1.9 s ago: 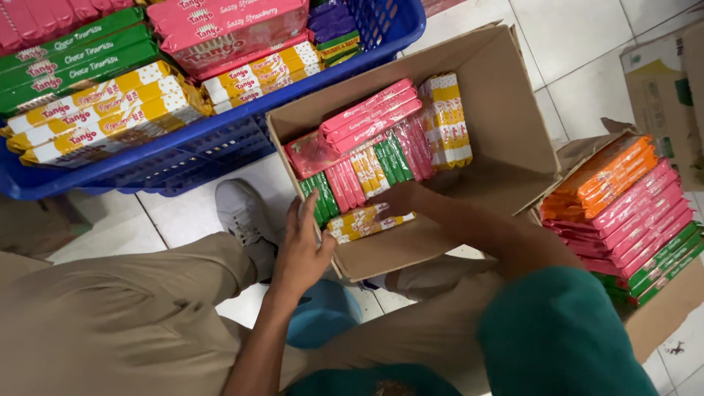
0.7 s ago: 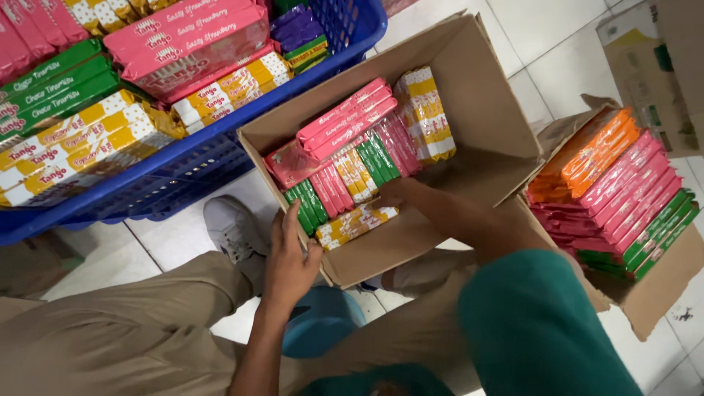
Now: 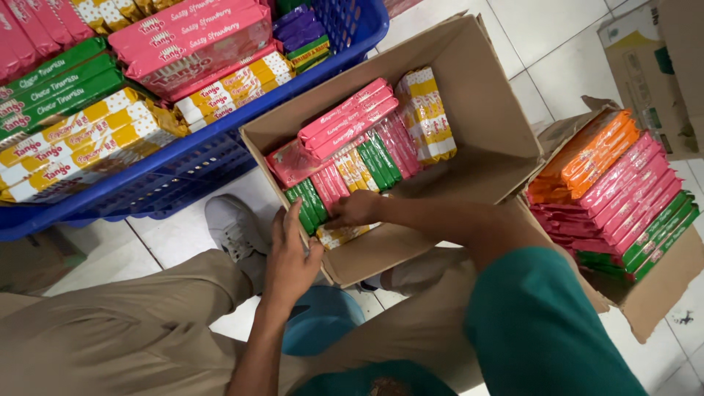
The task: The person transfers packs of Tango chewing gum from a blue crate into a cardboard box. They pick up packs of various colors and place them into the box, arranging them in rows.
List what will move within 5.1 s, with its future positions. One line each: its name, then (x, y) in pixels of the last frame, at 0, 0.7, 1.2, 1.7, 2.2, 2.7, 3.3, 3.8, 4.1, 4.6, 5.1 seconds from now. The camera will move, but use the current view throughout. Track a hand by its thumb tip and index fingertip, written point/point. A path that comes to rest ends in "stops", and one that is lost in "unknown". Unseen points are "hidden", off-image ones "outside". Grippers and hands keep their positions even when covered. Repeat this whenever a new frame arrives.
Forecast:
yellow and white Tango pack bundle: (427, 116) (430, 108) (425, 96) (440, 172) (424, 185) (451, 174) (445, 174) (439, 177) (439, 177) (441, 175) (448, 172)
left hand: (314, 245)/(299, 201) (363, 238)/(357, 212) (350, 237)/(343, 216) (344, 242)/(338, 226) (346, 246)/(342, 221) (438, 204)/(439, 171) (438, 193)/(440, 162) (436, 162)/(451, 146) (429, 148)/(440, 137) (456, 180)/(452, 150) (457, 177)/(458, 145)
right hand: (337, 230)/(322, 232) (434, 155)/(433, 136) (415, 124)/(410, 102) (420, 165)/(444, 152) (419, 163)/(433, 154) (511, 166)/(524, 139) (509, 154)/(506, 136) (515, 154)/(512, 138) (516, 146)/(512, 131) (508, 138)/(510, 131) (514, 139)/(514, 128)

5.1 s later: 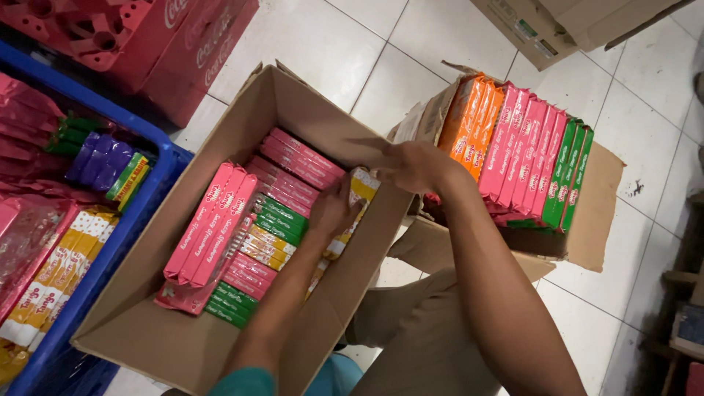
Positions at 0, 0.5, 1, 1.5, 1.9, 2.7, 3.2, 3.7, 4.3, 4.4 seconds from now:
yellow and white Tango pack bundle: (353, 209) (354, 202) (350, 203) (337, 226) stops
pink Tango pack bundle: (210, 224) (210, 224) (210, 224) (210, 224) (213, 236) (291, 283) (286, 325) (284, 331) stops
pink Tango pack bundle: (189, 293) (189, 293) (189, 293) (189, 293) (189, 293) (189, 293) (189, 293) (186, 287) (205, 298) (207, 303)
left hand: (366, 205)/(351, 173) (361, 209)/(361, 184) (353, 227)/(360, 205) (202, 363)/(212, 326) outside/(181, 380) (187, 386)/(186, 361) stops
right hand: (382, 176)/(382, 155) (383, 181)/(383, 161) (378, 183)/(380, 166) (275, 233)/(245, 206) (255, 243)/(199, 241) (323, 290)/(271, 277) (318, 330)/(267, 324) (247, 294)/(211, 277) (245, 318)/(199, 280) (243, 326)/(203, 284)

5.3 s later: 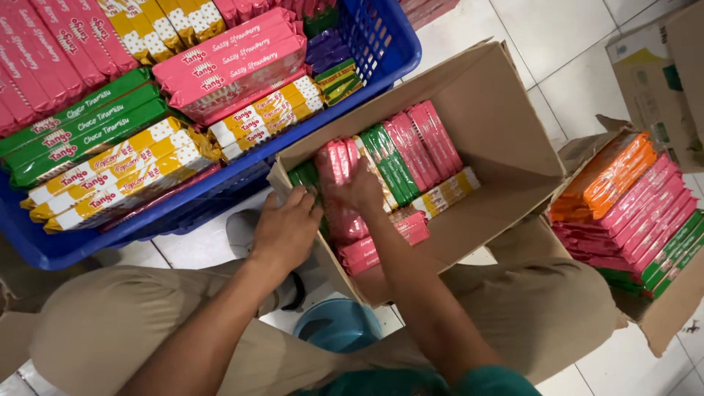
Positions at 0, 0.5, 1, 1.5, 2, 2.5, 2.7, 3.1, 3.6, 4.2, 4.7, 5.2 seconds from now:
pink Tango pack bundle: (341, 189) (314, 199) (316, 202) (325, 209) stops
yellow and white Tango pack bundle: (119, 176) (119, 176) (119, 176) (124, 170) (138, 168) (145, 111) (206, 114) (367, 168) (418, 156) (347, 182) (340, 186) (339, 188)
left hand: (313, 236)/(317, 216) (309, 231)/(317, 212) (309, 223)/(317, 213) (184, 177)/(166, 145) (172, 187)/(139, 146) (144, 182)/(65, 131) (224, 196)/(122, 120) (376, 212)/(330, 156) (307, 212)/(304, 172) (307, 214)/(316, 202) (308, 215)/(311, 204) (310, 219)/(316, 205)
right hand: (325, 194)/(356, 173) (308, 206)/(319, 175) (312, 209)/(321, 174) (345, 208)/(339, 167) (368, 231)/(354, 190) (379, 200)/(364, 162) (361, 211)/(364, 150) (382, 216)/(384, 148) (410, 180)/(434, 132) (330, 196)/(358, 176) (327, 189)/(329, 164) (321, 195)/(328, 168)

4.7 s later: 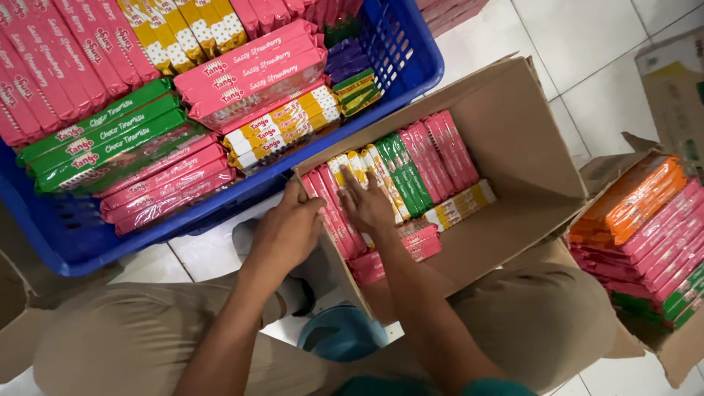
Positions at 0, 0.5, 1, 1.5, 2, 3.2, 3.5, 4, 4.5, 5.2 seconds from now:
green Tango pack bundle: (108, 136) (108, 136) (108, 136) (113, 136) (108, 134) (404, 155) (456, 145) (428, 174) (388, 188) (386, 182)
left hand: (323, 223)/(326, 212) (324, 226)/(330, 212) (254, 186)/(255, 180) (160, 165)/(118, 102) (168, 158)/(116, 107) (391, 207)/(373, 142) (326, 246)/(336, 221) (327, 247)/(332, 226) (325, 252)/(330, 232) (326, 246)/(334, 222)
right hand: (342, 196)/(344, 170) (335, 201)/(343, 174) (342, 201)/(345, 181) (359, 216)/(350, 184) (368, 220)/(354, 188) (405, 217)/(416, 142) (440, 166)/(469, 141) (413, 190)/(443, 168) (381, 184)/(397, 174) (337, 196)/(354, 157)

